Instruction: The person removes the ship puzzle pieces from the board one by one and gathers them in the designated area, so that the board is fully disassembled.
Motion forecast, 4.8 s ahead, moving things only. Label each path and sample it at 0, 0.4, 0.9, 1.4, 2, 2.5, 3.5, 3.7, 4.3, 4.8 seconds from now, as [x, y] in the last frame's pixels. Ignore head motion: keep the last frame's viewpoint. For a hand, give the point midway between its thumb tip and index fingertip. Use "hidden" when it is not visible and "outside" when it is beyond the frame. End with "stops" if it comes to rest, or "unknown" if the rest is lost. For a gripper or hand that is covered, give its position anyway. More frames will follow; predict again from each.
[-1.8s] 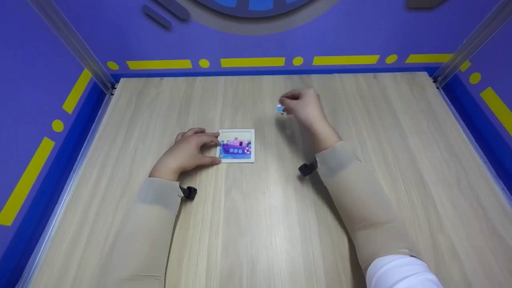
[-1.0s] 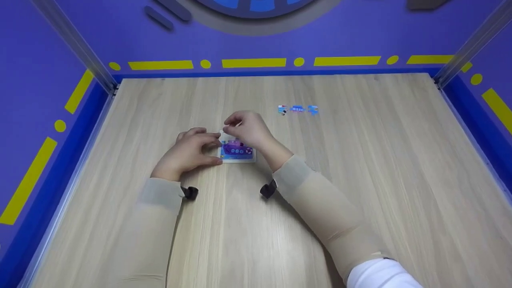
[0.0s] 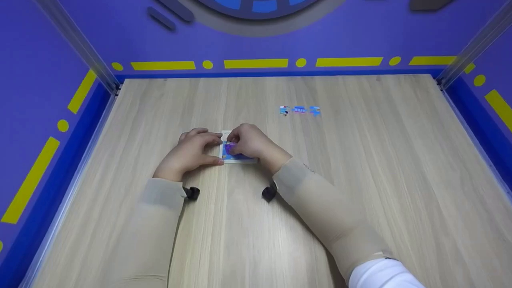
blue and purple ship bow puzzle piece: [229, 147] [229, 148] [229, 147] [229, 146] [228, 145] [229, 142] [277, 116] [283, 116] [286, 124] [286, 125]
right hand: [232, 150] [233, 150] [234, 151] [234, 151] [234, 148] [236, 143] [282, 116] [289, 118] [291, 125] [293, 126]

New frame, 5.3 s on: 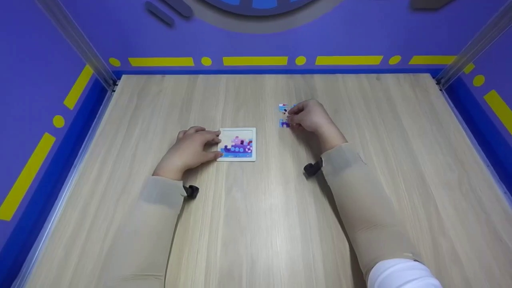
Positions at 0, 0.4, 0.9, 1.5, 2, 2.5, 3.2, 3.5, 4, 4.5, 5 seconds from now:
right hand: [291, 121] [275, 121] [249, 129] [240, 140] [239, 144] [240, 145] [241, 145] [241, 144] [240, 145] [240, 143] [241, 139]

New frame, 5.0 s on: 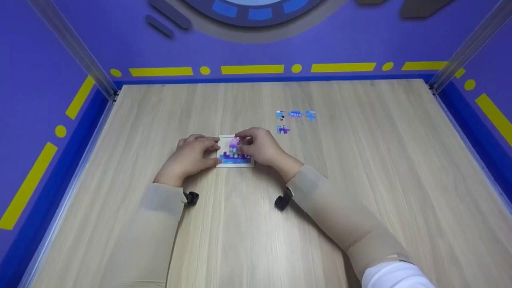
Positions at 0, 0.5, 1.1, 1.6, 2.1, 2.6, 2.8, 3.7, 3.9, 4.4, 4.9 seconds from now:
pink ship cabin puzzle piece: [234, 145] [235, 142] [236, 135] [259, 129] [283, 118] [297, 120] [298, 123] [298, 128] stops
right hand: [240, 145] [239, 144] [242, 139] [264, 132] [289, 120] [302, 121] [303, 123] [303, 130] stops

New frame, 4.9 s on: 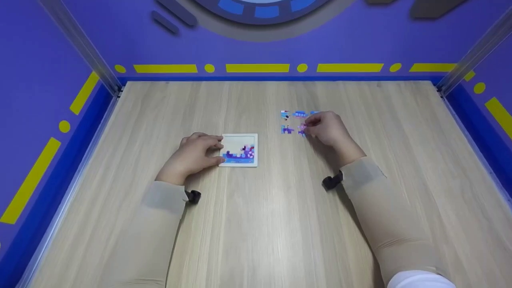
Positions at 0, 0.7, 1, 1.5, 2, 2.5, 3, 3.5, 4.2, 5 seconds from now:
right hand: [307, 129] [278, 128] [257, 127] [249, 143] [250, 154] [250, 153] [250, 153] [250, 152] [250, 155] [251, 145]

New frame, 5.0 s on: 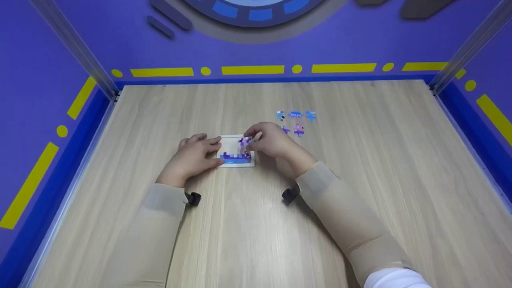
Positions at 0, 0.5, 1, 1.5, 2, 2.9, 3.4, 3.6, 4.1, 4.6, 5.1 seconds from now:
purple ship stern puzzle piece: [245, 142] [258, 134] [284, 130] [302, 126] [313, 126] [315, 129] stops
right hand: [248, 146] [262, 139] [291, 131] [309, 129] [319, 126] [322, 129] [322, 129] [322, 129] [315, 126] [278, 125] [240, 125]

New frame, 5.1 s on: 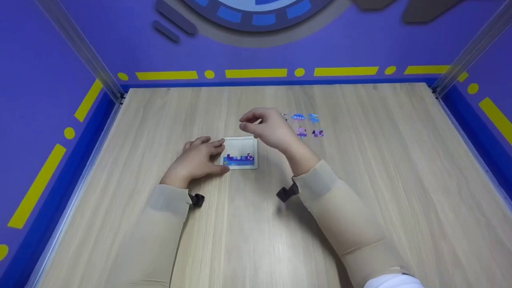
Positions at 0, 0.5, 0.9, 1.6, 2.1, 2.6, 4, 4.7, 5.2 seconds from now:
blue water and hull corner puzzle piece: [229, 161] [229, 161] [229, 161] [229, 161] [228, 160] [228, 159] [228, 159] [231, 157] [262, 153]
right hand: [243, 128] [227, 141] [225, 148] [230, 159] [231, 165] [232, 162] [231, 163] [234, 160] [266, 155]

